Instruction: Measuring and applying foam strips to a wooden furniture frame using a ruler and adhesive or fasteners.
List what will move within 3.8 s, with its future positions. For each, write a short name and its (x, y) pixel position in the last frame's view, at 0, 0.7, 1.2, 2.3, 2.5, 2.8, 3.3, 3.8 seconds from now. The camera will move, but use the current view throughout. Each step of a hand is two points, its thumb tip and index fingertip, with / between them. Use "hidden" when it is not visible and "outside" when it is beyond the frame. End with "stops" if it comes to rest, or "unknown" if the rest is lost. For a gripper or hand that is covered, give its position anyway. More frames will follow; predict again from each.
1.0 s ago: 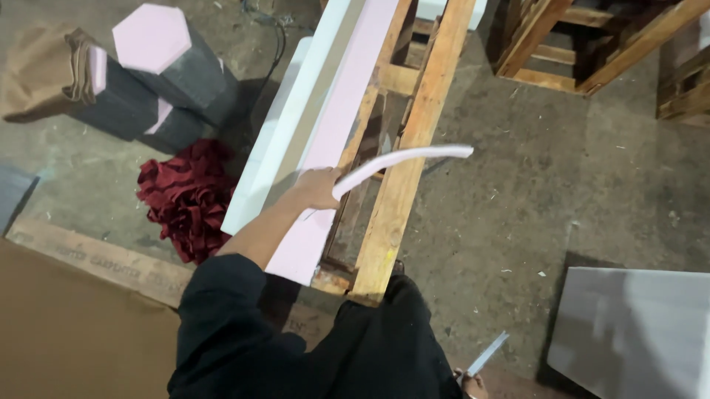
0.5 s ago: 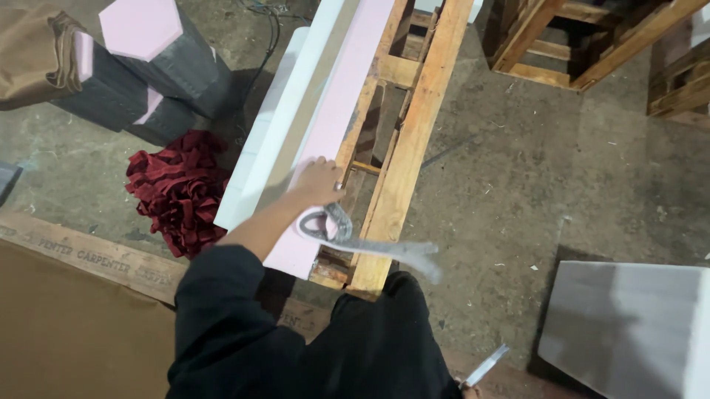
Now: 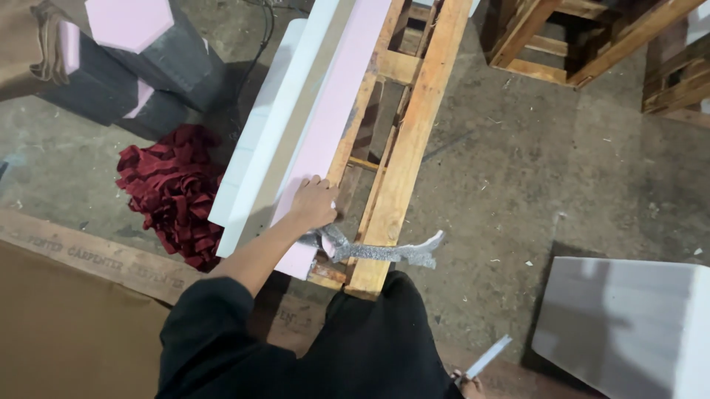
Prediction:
pink and grey foam strip: (366, 252) (367, 252) (369, 248) (369, 245) (374, 241) (366, 242) (334, 318) (396, 310)
left hand: (331, 209)/(334, 193) (320, 225)/(321, 218) (328, 223)/(334, 202) (318, 210)/(316, 204) (313, 219)/(314, 213) (324, 236)/(331, 225) (318, 269)/(323, 245) (320, 264)/(320, 242)

